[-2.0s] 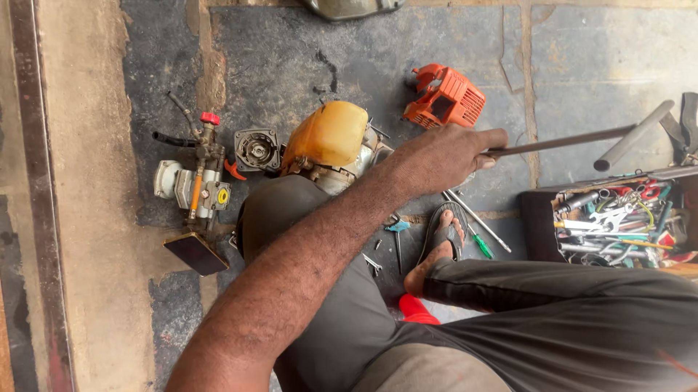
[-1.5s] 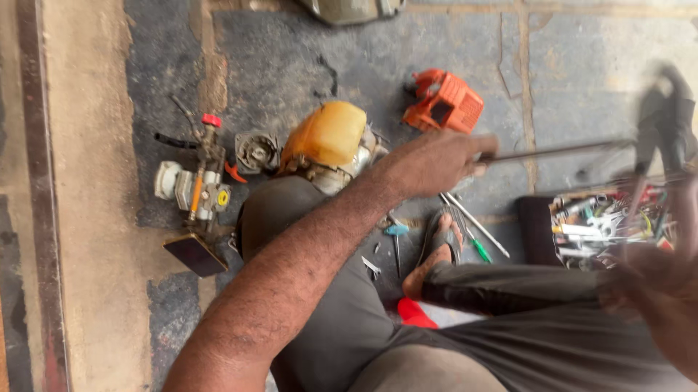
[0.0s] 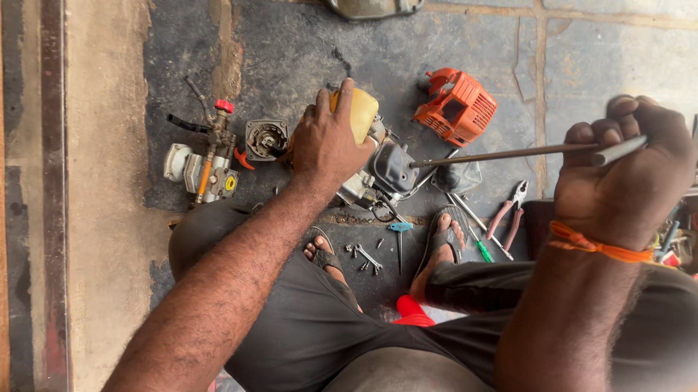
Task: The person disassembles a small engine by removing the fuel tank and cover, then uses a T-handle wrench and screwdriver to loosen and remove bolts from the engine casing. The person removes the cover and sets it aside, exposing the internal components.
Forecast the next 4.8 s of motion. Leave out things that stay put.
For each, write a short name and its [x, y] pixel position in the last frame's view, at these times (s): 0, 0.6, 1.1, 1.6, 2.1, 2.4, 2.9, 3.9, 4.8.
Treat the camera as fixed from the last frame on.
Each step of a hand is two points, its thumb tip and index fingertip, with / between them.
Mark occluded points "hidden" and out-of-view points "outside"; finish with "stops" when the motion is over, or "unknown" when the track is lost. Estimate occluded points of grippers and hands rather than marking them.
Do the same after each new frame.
T-handle socket wrench: [523, 152] [523, 155] [525, 163] [529, 168] [534, 160] [537, 151] [525, 145] [530, 134] [534, 147]
left hand: [367, 140]/[343, 77] [372, 140]/[348, 81] [370, 146]/[360, 85] [369, 147]/[357, 85] [375, 148]/[355, 88] [376, 148]/[355, 86] [371, 145]/[351, 85] [363, 141]/[349, 85] [378, 148]/[368, 88]
right hand: [646, 109]/[644, 108] [650, 108]/[649, 113] [648, 128]/[647, 136] [627, 130]/[610, 115] [585, 140]/[616, 144] [576, 145]/[612, 148] [577, 98]/[623, 109] [677, 116]/[621, 120] [614, 84]/[595, 72]

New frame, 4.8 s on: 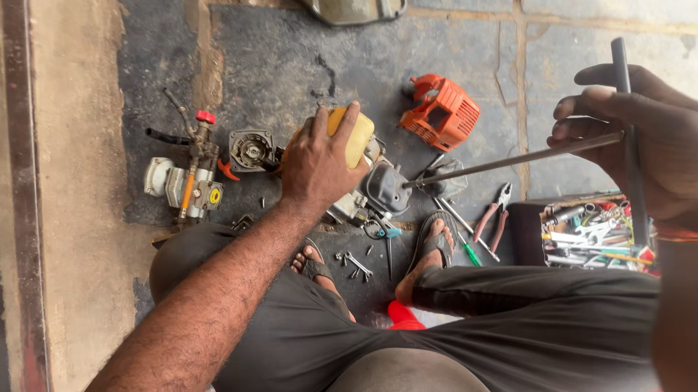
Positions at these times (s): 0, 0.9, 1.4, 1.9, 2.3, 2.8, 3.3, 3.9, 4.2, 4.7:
left hand: [365, 159]/[353, 100] [364, 157]/[350, 99] [361, 154]/[346, 100] [360, 154]/[342, 97] [368, 156]/[349, 101] [375, 161]/[358, 101] [371, 162]/[357, 101] [374, 162]/[357, 102] [382, 164]/[366, 103] [380, 160]/[356, 103]
right hand: [592, 101]/[574, 88] [632, 133]/[583, 119] [679, 136]/[617, 129] [623, 116]/[606, 101] [606, 107]/[611, 110] [592, 110]/[616, 116] [671, 116]/[597, 112] [636, 94]/[621, 101] [590, 125]/[584, 106] [587, 98]/[619, 128]

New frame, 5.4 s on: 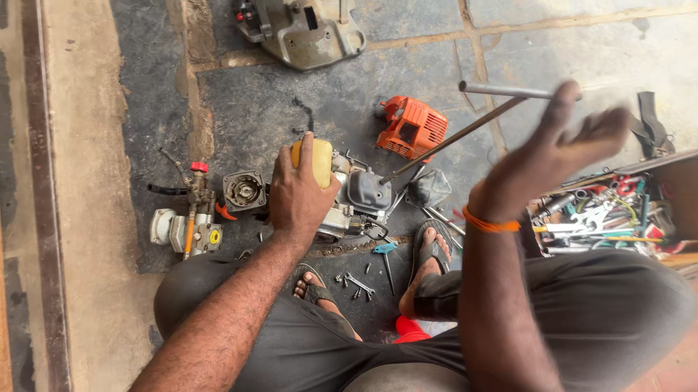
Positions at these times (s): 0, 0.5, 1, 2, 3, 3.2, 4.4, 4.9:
T-handle socket wrench: [458, 135] [456, 139] [469, 139] [464, 121] [479, 131] [476, 135] [477, 138] [500, 145]
left hand: [328, 175]/[304, 133] [334, 175]/[312, 129] [341, 178]/[316, 131] [347, 179]/[322, 132] [353, 177]/[328, 130] stops
right hand: [566, 81]/[545, 82] [525, 74]/[501, 56] [506, 85]/[519, 104] [555, 41]/[529, 62] [521, 76]/[561, 89] [500, 110]/[545, 74] [564, 82]/[547, 69] [554, 98]/[593, 89]

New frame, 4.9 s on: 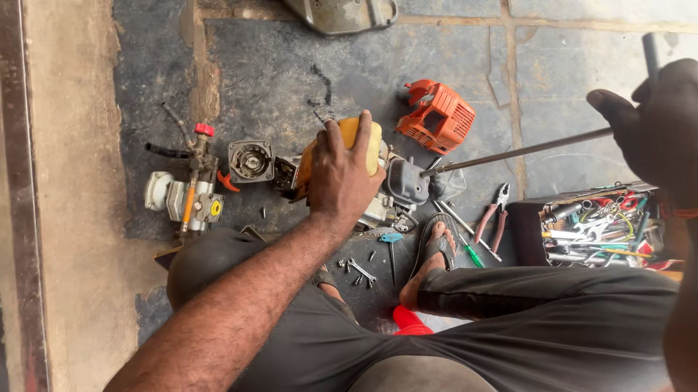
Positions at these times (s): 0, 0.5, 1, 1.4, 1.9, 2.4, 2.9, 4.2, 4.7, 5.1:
T-handle socket wrench: [534, 149] [534, 146] [539, 135] [534, 141] [534, 133] [542, 140] [532, 146] [540, 145] stops
left hand: [381, 167]/[364, 110] [380, 165]/[367, 111] [386, 168]/[371, 110] [389, 170]/[373, 113] [383, 167]/[369, 111] [379, 166]/[366, 111] [382, 166]/[364, 110] [387, 169]/[372, 112] [386, 172]/[375, 115] [390, 170]/[382, 114]
right hand: [605, 108]/[646, 105] [620, 103]/[637, 101] [694, 89]/[643, 101] [620, 92]/[594, 74] [584, 109]/[634, 79] [620, 79]/[664, 67] [651, 95]/[635, 82] outside [664, 85]/[648, 85] [599, 80]/[594, 93]

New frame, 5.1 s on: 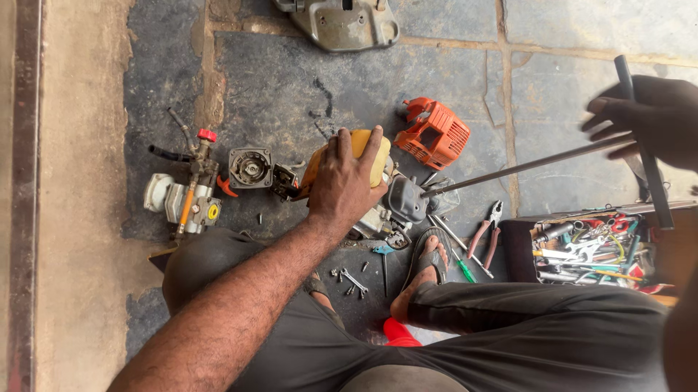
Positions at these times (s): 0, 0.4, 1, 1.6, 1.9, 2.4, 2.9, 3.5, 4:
T-handle socket wrench: [529, 166] [520, 177] [535, 167] [525, 171] [535, 173] [524, 165] [517, 158] [521, 156] [529, 169]
left hand: [385, 182]/[378, 128] [379, 184]/[371, 128] stops
right hand: [583, 105]/[580, 117] [558, 146]/[609, 133] [637, 131]/[583, 129] [632, 125]/[607, 104] [612, 123]/[597, 100] [621, 76]/[618, 122] [620, 93]/[629, 95] [625, 105]/[627, 105] [634, 120]/[630, 130]

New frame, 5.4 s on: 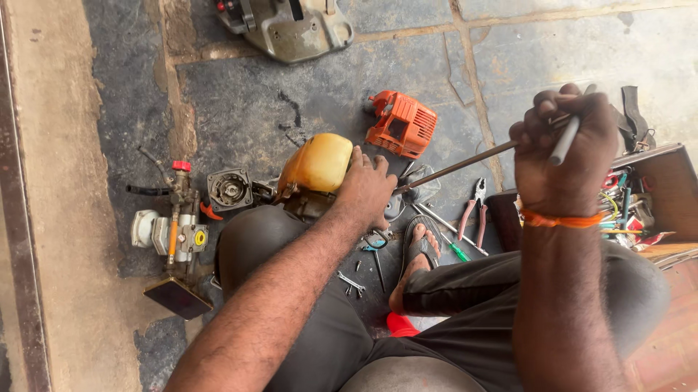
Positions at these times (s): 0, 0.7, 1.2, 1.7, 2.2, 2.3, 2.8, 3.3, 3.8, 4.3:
T-handle socket wrench: [480, 157] [483, 175] [479, 153] [467, 150] [475, 149] [475, 147] [476, 150] [491, 145] [487, 142] [485, 131]
left hand: [381, 228]/[383, 174] [378, 235]/[377, 182] [380, 227]/[381, 179] [385, 220]/[382, 174] [391, 219]/[389, 180] stops
right hand: [570, 99]/[573, 99] [573, 129]/[570, 123] [543, 108]/[520, 80] [477, 89]/[535, 62] [554, 70]/[524, 89] [574, 73]/[530, 99] [580, 98]/[568, 93] [557, 81]/[539, 73] [534, 84]/[559, 55] [587, 50]/[575, 51]

